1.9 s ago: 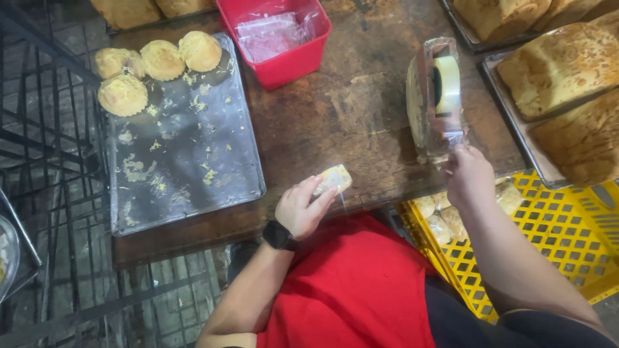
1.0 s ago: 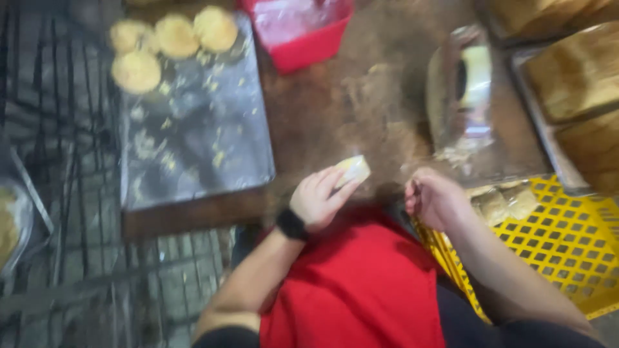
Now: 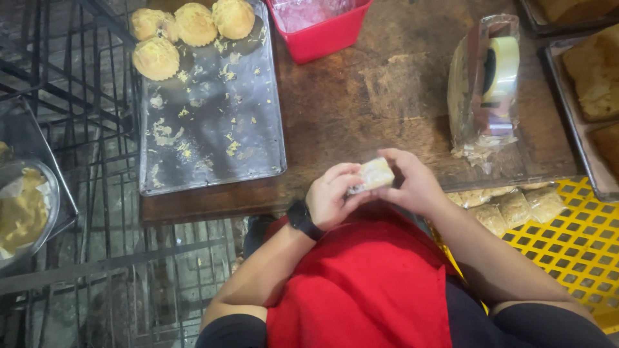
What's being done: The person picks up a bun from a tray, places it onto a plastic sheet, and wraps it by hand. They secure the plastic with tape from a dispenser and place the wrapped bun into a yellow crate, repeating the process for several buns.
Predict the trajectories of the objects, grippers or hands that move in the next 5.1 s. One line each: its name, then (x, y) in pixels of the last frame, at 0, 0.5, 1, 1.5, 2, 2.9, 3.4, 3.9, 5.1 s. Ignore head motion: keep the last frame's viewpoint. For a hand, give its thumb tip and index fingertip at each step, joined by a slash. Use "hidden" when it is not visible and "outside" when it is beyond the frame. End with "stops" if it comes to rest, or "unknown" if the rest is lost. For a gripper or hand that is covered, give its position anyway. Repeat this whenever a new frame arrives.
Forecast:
plastic-wrapped round bun: (375, 175) (423, 158) (532, 177) outside outside (525, 205) stops
tape dispenser with tape roll: (486, 89) (486, 89) (486, 89) (486, 89) (486, 89) (486, 89) (486, 89) (447, 52) (438, 65)
left hand: (366, 196)/(362, 181) (338, 172)/(325, 147) (337, 169)/(325, 142) (350, 165)/(344, 137) (351, 169)/(345, 142) (365, 158)/(361, 127) (318, 178)/(319, 157) (268, 175)/(251, 160) (259, 168)/(248, 154)
right hand: (376, 190)/(381, 156) (400, 196)/(416, 156) (449, 219)/(441, 174) (563, 221)/(604, 216) (583, 192)/(611, 196) (516, 230)/(518, 227) (472, 135)/(536, 116) (428, 47)/(451, 17) outside

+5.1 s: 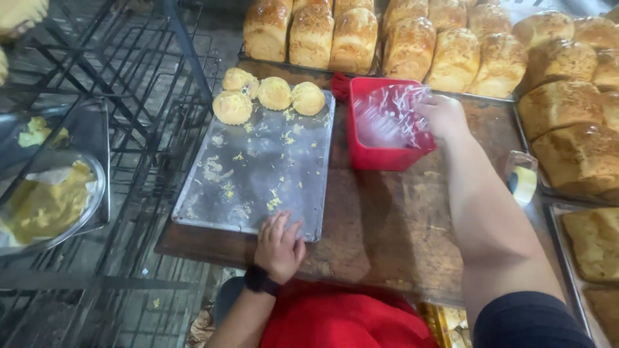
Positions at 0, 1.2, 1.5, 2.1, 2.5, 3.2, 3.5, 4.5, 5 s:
round yellow bun: (232, 107) (232, 107) (232, 107) (232, 107) (232, 107) (232, 107) (232, 107) (238, 100) (355, 199)
clear printed plastic sheet: (395, 111) (368, 252) (366, 241) (381, 263) (369, 231) (352, 227) (357, 226) (359, 220) (355, 240)
left hand: (300, 237)/(299, 221) (342, 239)/(339, 238) (341, 243)/(328, 224) (351, 252)/(358, 235) (345, 264)/(361, 234) (364, 294)/(371, 269) (278, 155)/(269, 143) (237, 107)/(231, 104) (344, 209)/(352, 187)
right hand: (416, 105)/(414, 106) (392, 235)/(390, 236) (392, 239)/(390, 225) (412, 242)/(397, 215) (387, 220)/(381, 204) (370, 248)/(371, 219) (394, 298)/(375, 268) (392, 285)/(386, 271) (392, 291)/(386, 284)

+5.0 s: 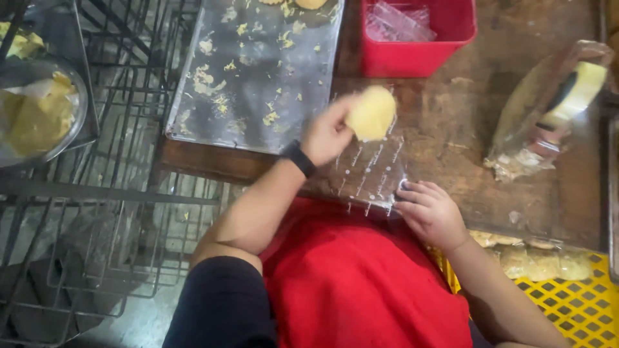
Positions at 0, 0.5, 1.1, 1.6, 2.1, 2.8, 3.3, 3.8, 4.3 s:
round yellow bun: (371, 113) (381, 163) (381, 159) (381, 159) (380, 157) (382, 157) stops
clear printed plastic sheet: (368, 159) (375, 156) (380, 149) (379, 147) (381, 144) (386, 155) (385, 160) (391, 153) (393, 157)
tape dispenser with tape roll: (545, 110) (545, 110) (545, 110) (545, 110) (545, 110) (545, 110) (545, 110) (545, 110) (564, 106)
left hand: (357, 125)/(367, 98) (350, 170)/(379, 149) (372, 189)/(369, 165) (348, 145)/(343, 137) (383, 193)/(394, 163) (385, 190)/(395, 167) (365, 166)/(379, 148) (369, 180)/(379, 171) (369, 182)/(381, 170)
right hand: (404, 213)/(398, 205) (406, 179)/(410, 177) (404, 148)/(408, 152) (404, 145)/(406, 151) (408, 128)/(417, 117) (397, 131)/(401, 124) (385, 181)/(391, 167) (563, 147)/(570, 138) (583, 134)/(578, 134)

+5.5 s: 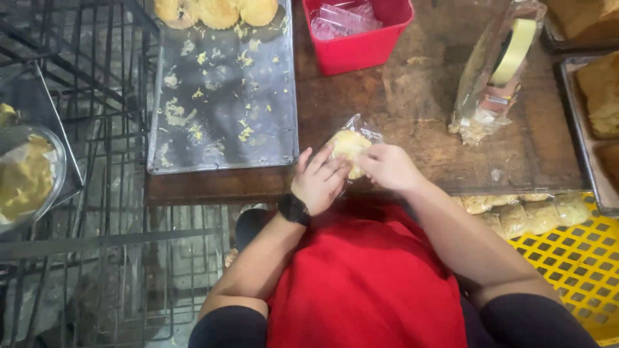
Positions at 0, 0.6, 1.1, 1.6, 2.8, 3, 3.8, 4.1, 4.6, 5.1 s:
round yellow bun: (349, 153) (349, 153) (362, 151) (357, 155) (369, 159) (371, 159) (364, 158) (364, 159) (372, 160) (368, 157)
clear printed plastic sheet: (352, 147) (352, 152) (362, 153) (357, 155) (368, 159) stops
left hand: (341, 179)/(349, 166) (335, 146)/(322, 124) (348, 176)/(347, 149) (354, 172)/(345, 159) (361, 176)/(360, 164) (361, 178)/(365, 162) (359, 177)/(360, 165) (358, 178)/(362, 164) (361, 186)/(375, 172) (362, 175)/(355, 160)
right hand: (358, 158)/(364, 170) (368, 170)/(371, 163) (379, 167)/(382, 142) (369, 170)/(367, 147) (378, 155)/(376, 154) (427, 133)/(433, 126) (550, 100)/(547, 104) (467, 132)/(469, 135) (384, 169)/(391, 175) (376, 173)/(386, 160)

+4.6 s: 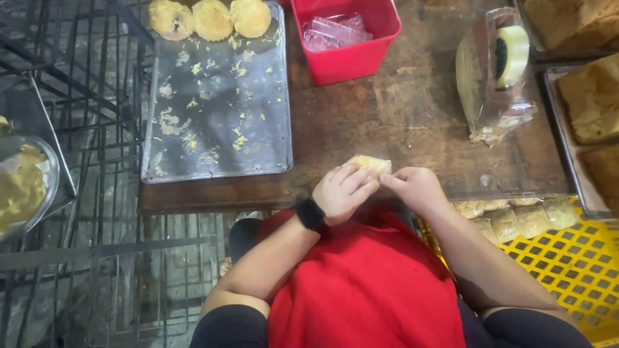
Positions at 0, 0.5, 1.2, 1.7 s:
round yellow bun: (371, 168) (368, 166) (357, 173) (364, 164)
left hand: (363, 196)/(377, 182) (363, 184)/(356, 169) (352, 187)/(341, 153) (349, 181)/(339, 149)
right hand: (383, 177)/(390, 183) (376, 181)/(386, 168) (375, 185)/(378, 162) (378, 177)/(386, 158)

